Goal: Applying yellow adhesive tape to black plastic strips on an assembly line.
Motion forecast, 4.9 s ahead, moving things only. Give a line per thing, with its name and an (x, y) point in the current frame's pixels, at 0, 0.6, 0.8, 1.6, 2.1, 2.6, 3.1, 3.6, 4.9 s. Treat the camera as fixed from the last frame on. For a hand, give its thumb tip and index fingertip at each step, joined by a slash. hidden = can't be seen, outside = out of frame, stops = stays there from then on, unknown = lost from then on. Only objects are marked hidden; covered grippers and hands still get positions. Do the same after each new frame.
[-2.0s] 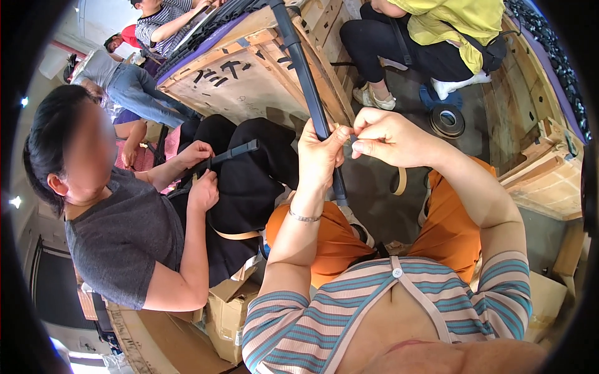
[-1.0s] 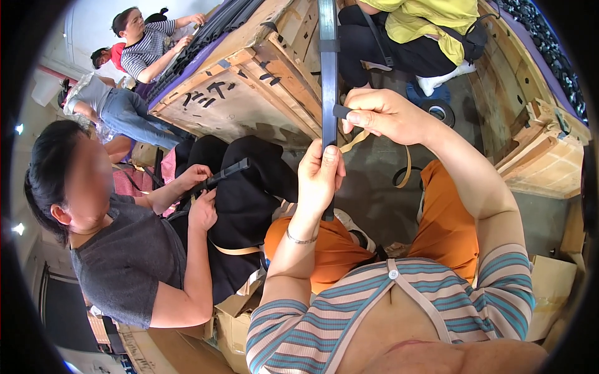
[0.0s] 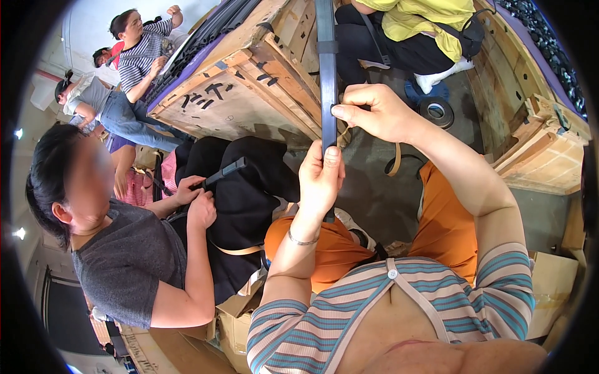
long black plastic strip: (328, 95) (310, 93) (307, 92) (302, 95) (295, 96) (308, 100) (313, 104) (298, 108) (299, 103)
black tape with yellow backing: (350, 131) (366, 126) (375, 133) (383, 136) (381, 131) (377, 133) (380, 139) (383, 140) (335, 104)
left hand: (332, 145)/(338, 158) (330, 141)/(319, 141) (323, 141)/(315, 141) (304, 145)/(322, 142) (313, 138)/(297, 137) (303, 154)/(334, 149) (295, 144)/(334, 166) (298, 162)/(313, 190) (309, 168)/(326, 195)
right hand: (339, 115)/(347, 121) (347, 104)/(355, 118) (352, 103)/(363, 120) (352, 100)/(365, 119) (358, 104)/(369, 120) (351, 108)/(366, 124) (355, 117)/(371, 128) (357, 119)/(373, 131) (328, 76)/(316, 112)

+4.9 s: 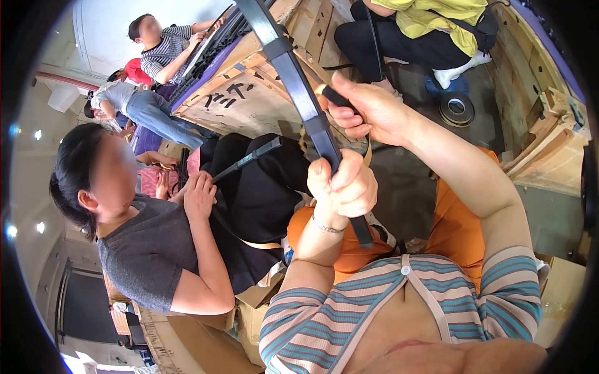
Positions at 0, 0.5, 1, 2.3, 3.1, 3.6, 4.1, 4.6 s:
long black plastic strip: (307, 105) (316, 102) (338, 81) (319, 107) (321, 104) (320, 104) (316, 110) (315, 107)
black tape with yellow backing: (344, 103) (350, 112) (364, 82) (346, 141) (347, 138) (348, 141) (350, 144) (349, 134)
left hand: (317, 165)/(335, 190) (315, 159)/(331, 186) (354, 158)/(361, 163) (322, 148)/(342, 151) (326, 148)/(345, 152) (328, 149)/(344, 154) (316, 150)/(338, 171) (329, 167)/(322, 164)
right hand: (336, 77)/(327, 112) (333, 117)/(306, 118) (344, 88)/(341, 98) (338, 135)/(342, 137) (338, 134)/(344, 137) (336, 134)/(346, 137) (333, 137)/(331, 133) (332, 147)/(329, 136)

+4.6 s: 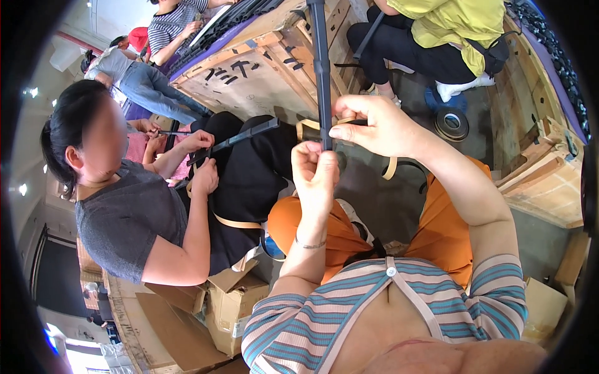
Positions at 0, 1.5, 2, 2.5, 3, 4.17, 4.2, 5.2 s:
long black plastic strip: (324, 92) (306, 91) (316, 95) (312, 100) (303, 98) (332, 67) (332, 65) (214, 13)
black tape with yellow backing: (354, 122) (369, 127) (360, 135) (361, 127) (336, 138) (361, 97) (360, 95) (392, 113)
left hand: (328, 152)/(321, 149) (308, 149)/(316, 169) (305, 165)/(317, 182) (319, 161)/(330, 173) (323, 161)/(329, 172) (343, 144)/(362, 156) (345, 141)/(367, 152) (238, 30)/(250, 38)
right hand: (336, 133)/(333, 122) (372, 116)/(391, 120) (357, 130)/(372, 131) (339, 132)/(348, 133) (328, 130)/(327, 141) (340, 105)/(327, 110) (340, 99)/(328, 104) (394, 118)/(389, 131)

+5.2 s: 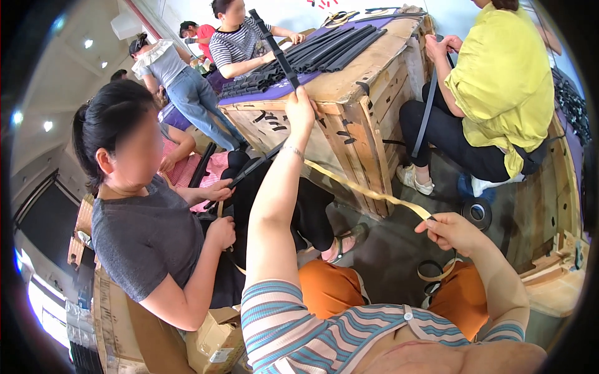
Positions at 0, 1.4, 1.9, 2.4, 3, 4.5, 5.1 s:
long black plastic strip: hidden hidden (333, 83) (331, 91) (352, 163) (399, 203) (402, 204)
black tape with yellow backing: (427, 217) (428, 223) (425, 230) (431, 212) (429, 203) (423, 197) (423, 197)
left hand: (301, 86)/(310, 97) (312, 59)/(308, 59) (315, 119)/(315, 120) (345, 153)/(347, 161) (349, 169)/(365, 183) (401, 197)/(407, 210) (402, 202)/(408, 216)
right hand: (427, 223)/(419, 233) (428, 229)/(421, 236) (426, 237)/(419, 243) (437, 217)/(438, 230) (439, 202)/(441, 216) (425, 185)/(424, 188) (423, 185)/(424, 190)

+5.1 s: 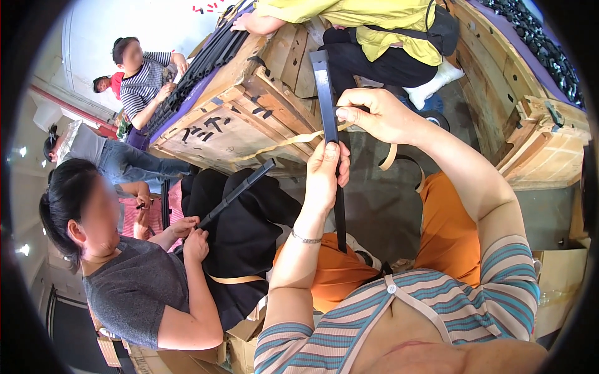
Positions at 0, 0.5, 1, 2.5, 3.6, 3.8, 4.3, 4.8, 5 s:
long black plastic strip: (332, 142) (333, 142) (333, 141) (324, 149) (310, 154) (289, 165) (291, 169) (300, 162) (298, 162)
left hand: (331, 141)/(345, 151) (333, 142)/(346, 152) (333, 142)/(347, 153) (326, 160)/(332, 158) (298, 161)/(322, 168) (276, 170)/(307, 177) (274, 176)/(309, 178) (286, 159)/(312, 160) (282, 163)/(314, 167)
right hand: (340, 114)/(345, 119) (342, 115)/(346, 120) (341, 115)/(346, 120) (337, 119)/(345, 121) (358, 112)/(361, 117) (359, 116)/(362, 120) (356, 122)/(359, 122) (363, 117)/(368, 118) (362, 114)/(367, 115)

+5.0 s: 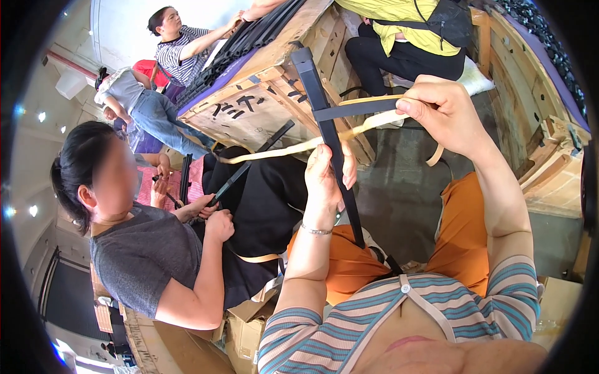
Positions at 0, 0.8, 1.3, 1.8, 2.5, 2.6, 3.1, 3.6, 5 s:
long black plastic strip: (332, 145) (339, 149) (336, 153) (338, 160) (405, 137) (413, 140) (342, 117) (353, 116) (368, 119)
black tape with yellow backing: (393, 112) (359, 114) (346, 112) (338, 118) (382, 45) (395, 40) (379, 141) (367, 147) (395, 130)
left hand: (317, 143)/(347, 152) (324, 147)/(353, 155) (330, 161)/(359, 178) (322, 152)/(344, 181) (382, 156)/(408, 188) (392, 166)/(408, 195) (349, 141)/(369, 149) (357, 140)/(371, 144) (368, 165)/(380, 158)
right hand: (401, 105)/(404, 108) (352, 122)/(359, 119) (354, 109)/(360, 114) (320, 122)/(315, 133) (416, 47)/(404, 46) (429, 37)/(413, 35) (384, 139)/(390, 153) (382, 142)/(391, 154) (387, 109)/(389, 116)

